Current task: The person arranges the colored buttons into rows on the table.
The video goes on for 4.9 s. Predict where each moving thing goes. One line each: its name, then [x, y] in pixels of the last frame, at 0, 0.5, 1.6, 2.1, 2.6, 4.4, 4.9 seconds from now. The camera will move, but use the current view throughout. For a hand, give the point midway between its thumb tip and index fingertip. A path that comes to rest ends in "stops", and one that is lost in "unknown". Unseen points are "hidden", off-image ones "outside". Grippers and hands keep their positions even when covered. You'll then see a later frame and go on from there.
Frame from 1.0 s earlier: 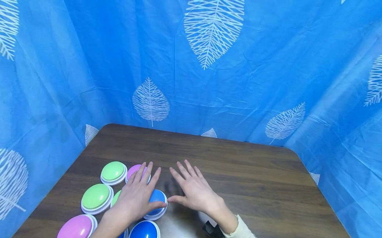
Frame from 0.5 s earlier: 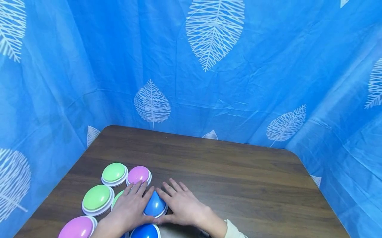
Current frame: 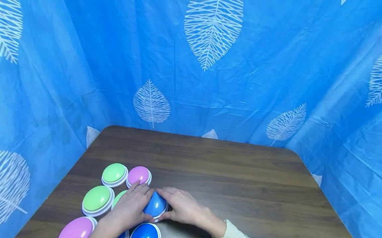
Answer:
light blue button: [155, 204] [162, 197] [174, 187] [170, 186] stops
dark blue button: [146, 235] [146, 235] [146, 235] [146, 235] [146, 235] [152, 230] [170, 213]
left hand: [155, 208] [163, 200] [174, 191] [170, 189] [167, 187] [155, 230] [171, 216]
right hand: [157, 205] [165, 197] [176, 187] [172, 186] [173, 186] [156, 234] [173, 214]

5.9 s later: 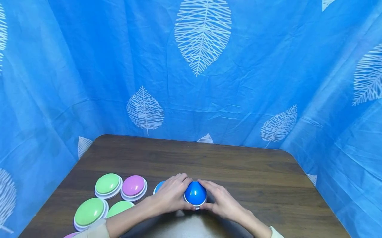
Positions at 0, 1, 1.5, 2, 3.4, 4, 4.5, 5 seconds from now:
pink button: [134, 187] [134, 187] [134, 187] [134, 187] [133, 184] [133, 184] [134, 180] [146, 174]
left hand: [196, 197] [198, 194] [197, 194] [195, 193] [132, 190] [132, 191] [134, 186] [145, 179]
right hand: [199, 195] [200, 192] [199, 192] [196, 190] [137, 188] [135, 189] [135, 183] [149, 175]

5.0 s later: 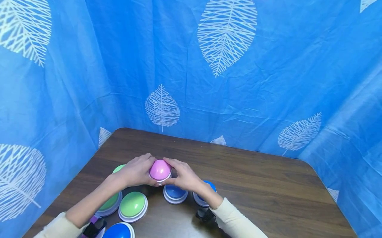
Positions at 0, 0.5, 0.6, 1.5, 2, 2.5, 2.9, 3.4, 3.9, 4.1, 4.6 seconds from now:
pink button: [160, 171] [178, 173] [182, 174] [221, 185] [236, 192] [238, 196] [235, 199] [234, 197] [230, 197] [229, 197] [227, 198]
left hand: [159, 176] [175, 177] [180, 179] [218, 188] [232, 195] [233, 200] [230, 202] [229, 200] [226, 200] [225, 200] [222, 201]
right hand: [163, 172] [182, 174] [187, 175] [227, 185] [241, 192] [243, 196] [239, 200] [238, 198] [234, 197] [233, 198] [230, 198]

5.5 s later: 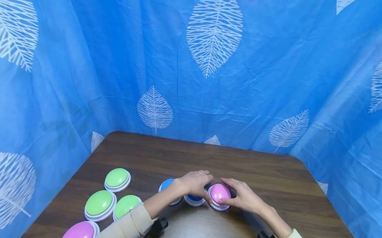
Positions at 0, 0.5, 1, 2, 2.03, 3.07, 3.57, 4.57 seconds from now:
green button: [128, 209] [128, 209] [128, 209] [128, 209] [128, 209] [127, 209] [132, 205] [164, 199]
left hand: [214, 193] [192, 184] [154, 191] [127, 212] [127, 212] unknown
right hand: [221, 191] [195, 181] [164, 187] [137, 210] [137, 210] [129, 209] [135, 204] [169, 199]

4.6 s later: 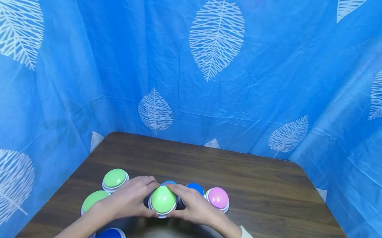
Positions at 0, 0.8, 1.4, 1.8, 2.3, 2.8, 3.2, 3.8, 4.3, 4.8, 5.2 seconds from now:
green button: [163, 200] [192, 207] [215, 205] [227, 202] [239, 201] [247, 201] [247, 204] [244, 207] stops
left hand: [161, 204] [190, 210] [212, 207] [224, 205] [237, 203] [244, 204] [243, 207] [239, 211] [238, 211] [238, 211] [236, 206]
right hand: [167, 201] [198, 208] [220, 207] [233, 204] [244, 201] [251, 201] [251, 204] [247, 206] [247, 208] [246, 207] [244, 204]

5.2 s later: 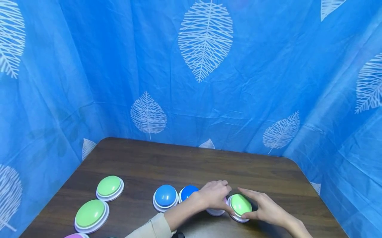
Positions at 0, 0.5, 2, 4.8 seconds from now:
left hand: [233, 205] [221, 202] [172, 206] unknown
right hand: [241, 203] [227, 198] [186, 204] outside

